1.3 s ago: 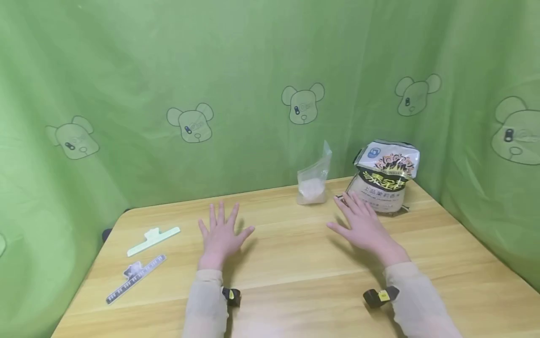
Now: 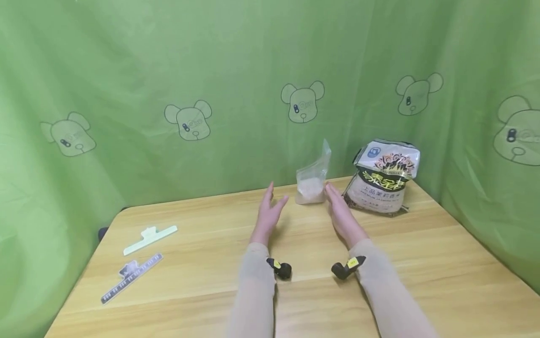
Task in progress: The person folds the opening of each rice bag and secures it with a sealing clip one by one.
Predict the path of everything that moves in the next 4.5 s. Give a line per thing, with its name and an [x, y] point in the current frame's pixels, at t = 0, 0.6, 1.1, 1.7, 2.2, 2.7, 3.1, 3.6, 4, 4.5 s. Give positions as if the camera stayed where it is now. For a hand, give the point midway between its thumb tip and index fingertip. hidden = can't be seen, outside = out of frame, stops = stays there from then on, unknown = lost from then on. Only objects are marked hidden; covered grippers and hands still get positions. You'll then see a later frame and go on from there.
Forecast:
small clear bag of rice: [310, 185] [311, 184] [310, 185] [298, 188] [288, 193] [279, 199] [267, 207] [254, 216] [246, 225] [237, 235]
left hand: [292, 188] [314, 190] [315, 191] [303, 193] [293, 198] [283, 205] [269, 214] [255, 225] [246, 234] [234, 244]
right hand: [339, 184] [339, 183] [336, 185] [323, 192] [312, 196] [303, 202] [292, 210] [280, 220] [273, 229] [268, 236]

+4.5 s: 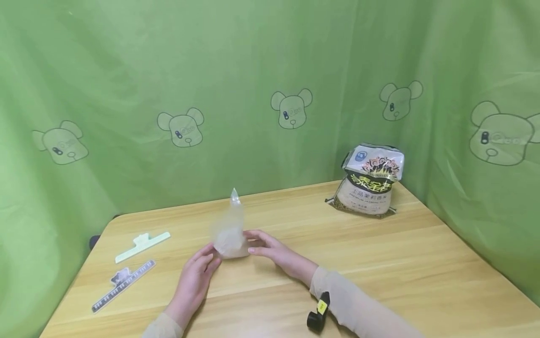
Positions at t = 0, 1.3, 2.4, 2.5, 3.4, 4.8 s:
right hand: [260, 239] [271, 205] [247, 198] [247, 199] [249, 204] [249, 215]

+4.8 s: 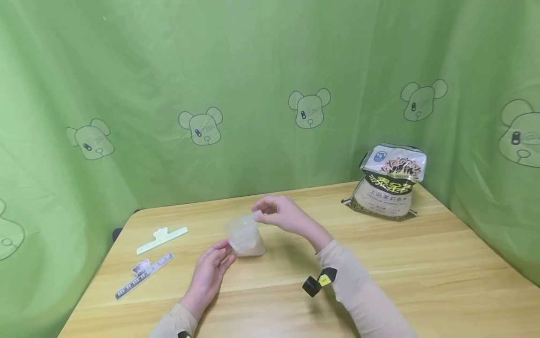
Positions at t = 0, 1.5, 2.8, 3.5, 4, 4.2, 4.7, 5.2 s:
left hand: [240, 243] [259, 213] [260, 218] [254, 223] [251, 225] [250, 224] [255, 221] [261, 218]

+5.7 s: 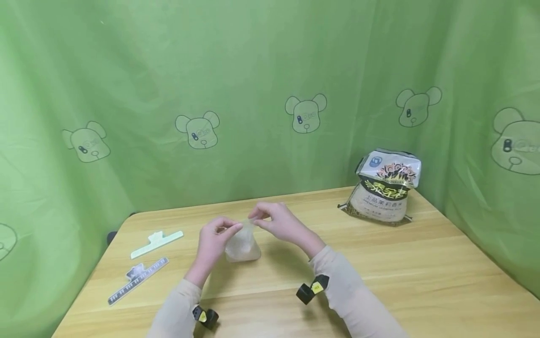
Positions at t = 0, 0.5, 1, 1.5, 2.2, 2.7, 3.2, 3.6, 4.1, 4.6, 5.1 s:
mint green sealing clip: [157, 243] [157, 243] [157, 243] [157, 243] [157, 243] [157, 243] [157, 243] [157, 243] [169, 240] [172, 244] [173, 245]
left hand: [254, 224] [250, 225] [241, 229] [240, 229] [217, 224] [191, 215] [185, 228] [185, 233] [184, 237] [182, 241] [183, 243]

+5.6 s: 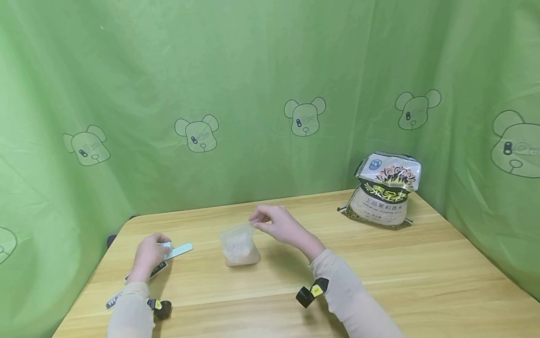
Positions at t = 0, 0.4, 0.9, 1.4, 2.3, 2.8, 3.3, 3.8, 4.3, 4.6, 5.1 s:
mint green sealing clip: [170, 251] [172, 247] [172, 235] [177, 221] [185, 220] [189, 220] [197, 229] [201, 229] [202, 230] stops
left hand: [184, 244] [189, 242] [191, 229] [193, 218] [202, 212] [204, 215] [213, 224] [216, 226] [216, 227] [214, 229] [216, 233]

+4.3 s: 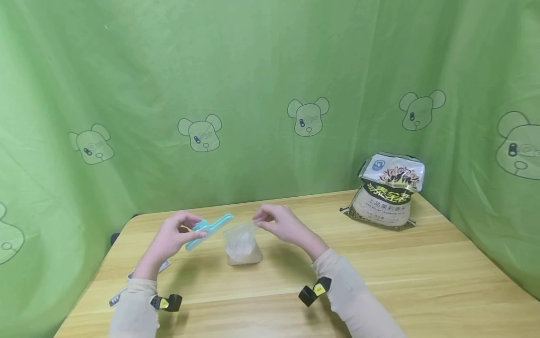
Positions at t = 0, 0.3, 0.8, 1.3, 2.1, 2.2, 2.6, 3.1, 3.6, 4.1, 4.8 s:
mint green sealing clip: [208, 229] [208, 230] [209, 234] [212, 234] [221, 232] [222, 232] [224, 231] [224, 232] [228, 231] stops
left hand: [219, 227] [217, 228] [219, 233] [223, 234] [231, 233] [232, 233] [234, 233] [235, 234] [238, 233] stops

